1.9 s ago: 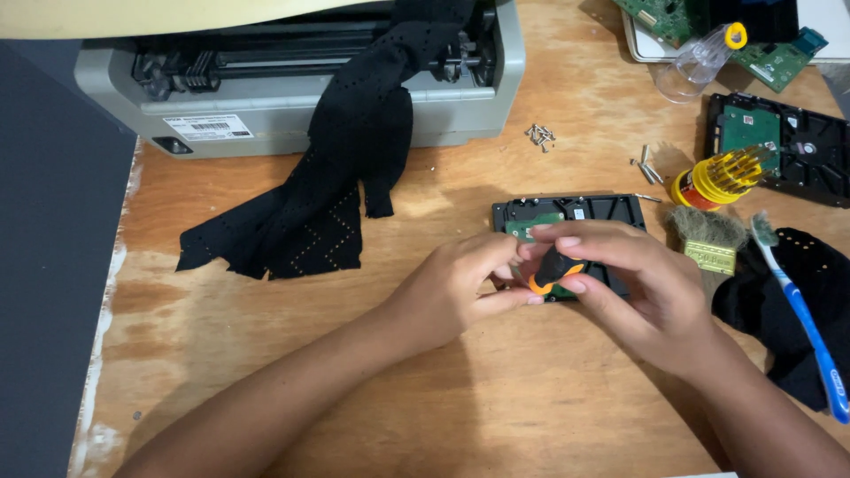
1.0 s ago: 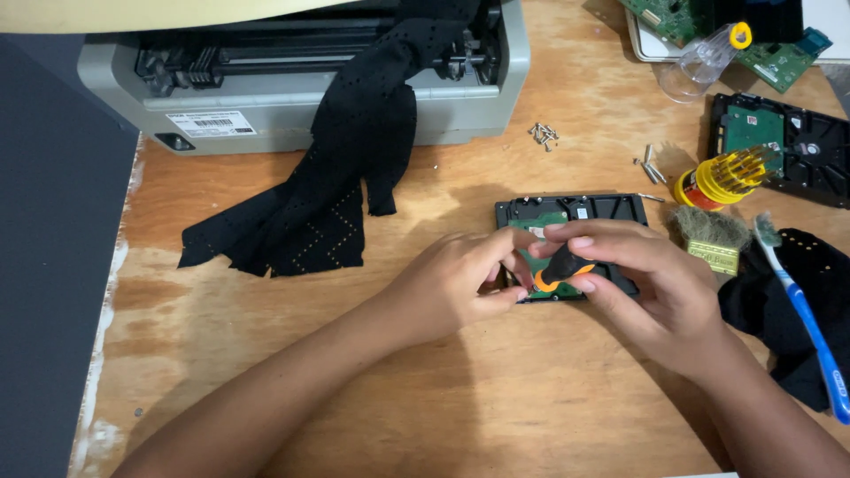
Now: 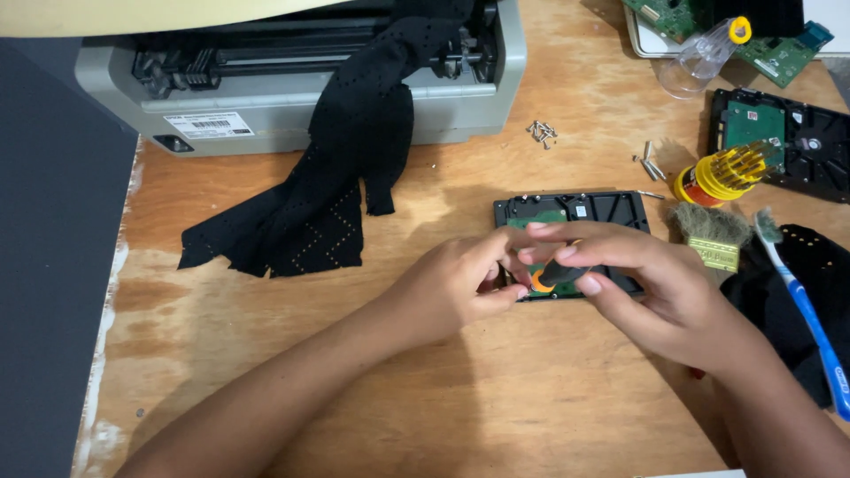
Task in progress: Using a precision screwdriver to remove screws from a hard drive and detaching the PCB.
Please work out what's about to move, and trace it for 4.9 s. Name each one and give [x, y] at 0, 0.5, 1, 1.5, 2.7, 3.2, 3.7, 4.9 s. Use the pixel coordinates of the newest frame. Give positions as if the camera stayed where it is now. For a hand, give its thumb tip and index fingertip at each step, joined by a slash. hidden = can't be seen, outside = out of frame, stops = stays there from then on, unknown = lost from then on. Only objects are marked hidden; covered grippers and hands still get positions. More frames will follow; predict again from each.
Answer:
black and orange precision screwdriver: [558, 272] [561, 277] [572, 258] [571, 268] [558, 274] [566, 269] [559, 268] [561, 277]
left hand: [522, 293]/[534, 256] [521, 291]/[534, 259] [520, 292]/[536, 254] [522, 294]/[534, 258] [520, 293]/[534, 262] [525, 296]/[537, 260] [536, 293]/[532, 278] [536, 299]/[522, 282]
right hand: [584, 279]/[559, 260] [570, 301]/[577, 259] [559, 273]/[602, 228] [540, 281]/[589, 246] [549, 298]/[568, 255] [554, 293]/[584, 244] [591, 269]/[564, 237] [545, 303]/[549, 244]

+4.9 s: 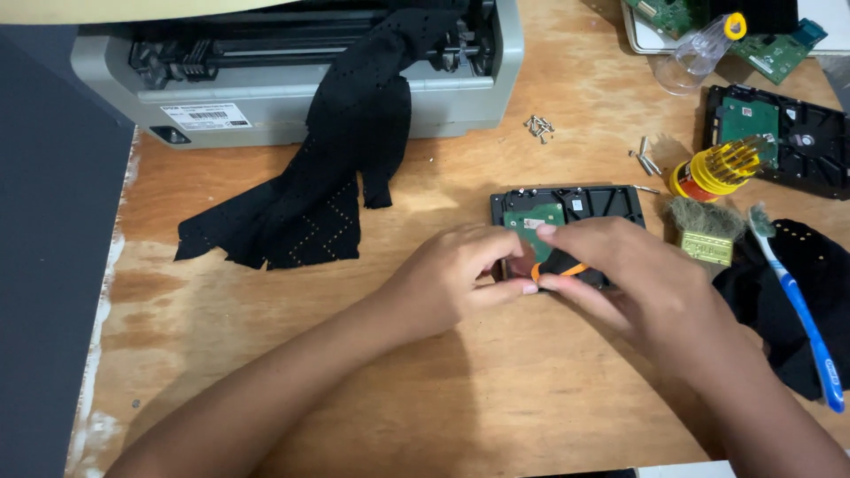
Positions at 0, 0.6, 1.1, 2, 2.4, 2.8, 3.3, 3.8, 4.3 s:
left hand: [532, 290]/[518, 273] [532, 292]/[522, 273] [532, 285]/[549, 250] [533, 296]/[541, 230] [523, 294]/[546, 236] [543, 303]/[546, 236] [529, 297]/[536, 244] [537, 297]/[536, 238] [519, 283]/[534, 230]
right hand: [541, 293]/[545, 234] [573, 269]/[540, 228] [565, 270]/[557, 240] [573, 273]/[551, 253] [553, 296]/[550, 261] [559, 275]/[570, 244] [554, 285]/[543, 252] [555, 274]/[568, 232] [557, 284]/[556, 220]

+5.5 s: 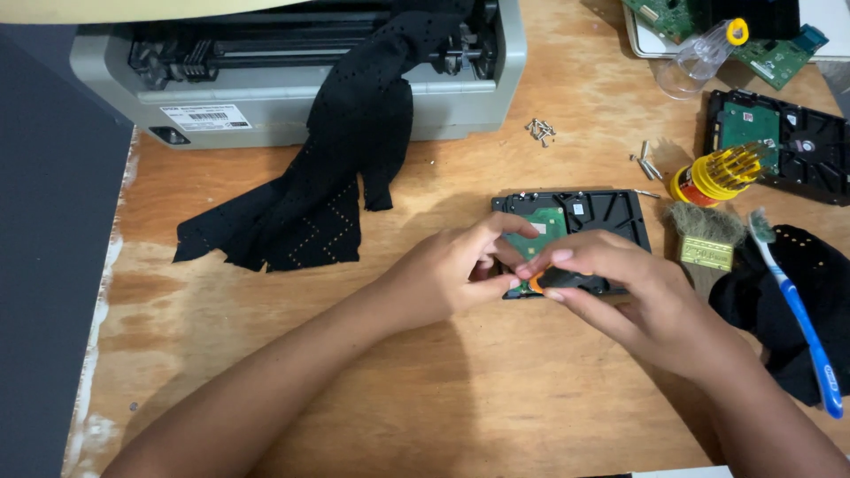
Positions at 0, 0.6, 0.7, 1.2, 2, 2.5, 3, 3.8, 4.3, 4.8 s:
black and orange precision screwdriver: [555, 278] [554, 281] [550, 287] [547, 277] [585, 253] [570, 265] [567, 272] [755, 291] [762, 292] [770, 294]
hard drive with green circuit board and silver labeled lid: [571, 244] [571, 244] [571, 244] [571, 244] [571, 244] [571, 244] [571, 244] [590, 250] [619, 272] [604, 194]
left hand: [513, 284]/[534, 238] [513, 284]/[534, 237] [517, 283]/[532, 238] [518, 283]/[533, 242] [512, 282]/[528, 238] [511, 281]/[528, 237] [517, 280]/[531, 240] [534, 315]/[522, 203] [537, 311]/[553, 299] [571, 168]/[571, 145]
right hand: [561, 296]/[551, 255] [551, 308]/[545, 259] [555, 308]/[543, 268] [547, 302]/[530, 267] [570, 285]/[585, 211] [561, 296]/[560, 232] [537, 293]/[565, 245] [740, 310]/[777, 272] [673, 294]/[705, 185] [657, 259]/[661, 256]

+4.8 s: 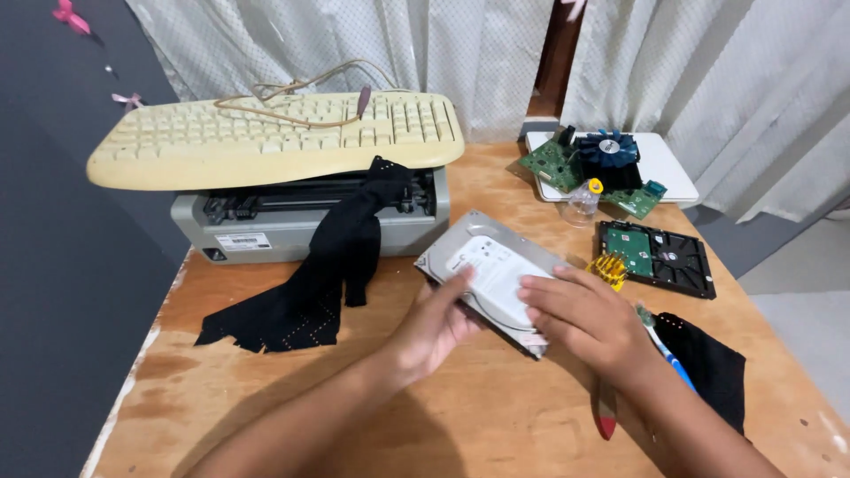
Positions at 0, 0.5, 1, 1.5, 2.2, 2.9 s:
hard drive with green circuit board and silver labeled lid: [494, 281] [468, 271] [478, 282] [500, 286] [480, 294] [485, 297]
left hand: [470, 266]/[480, 254] [453, 282]/[450, 259] [466, 292]/[471, 273] [491, 340]/[479, 291] [470, 304]/[477, 284] [483, 316]/[479, 291]
right hand: [526, 320]/[522, 315] [501, 339]/[509, 300] [499, 343]/[506, 301] [533, 325]/[538, 292] [513, 319]/[522, 277] [495, 339]/[494, 298]

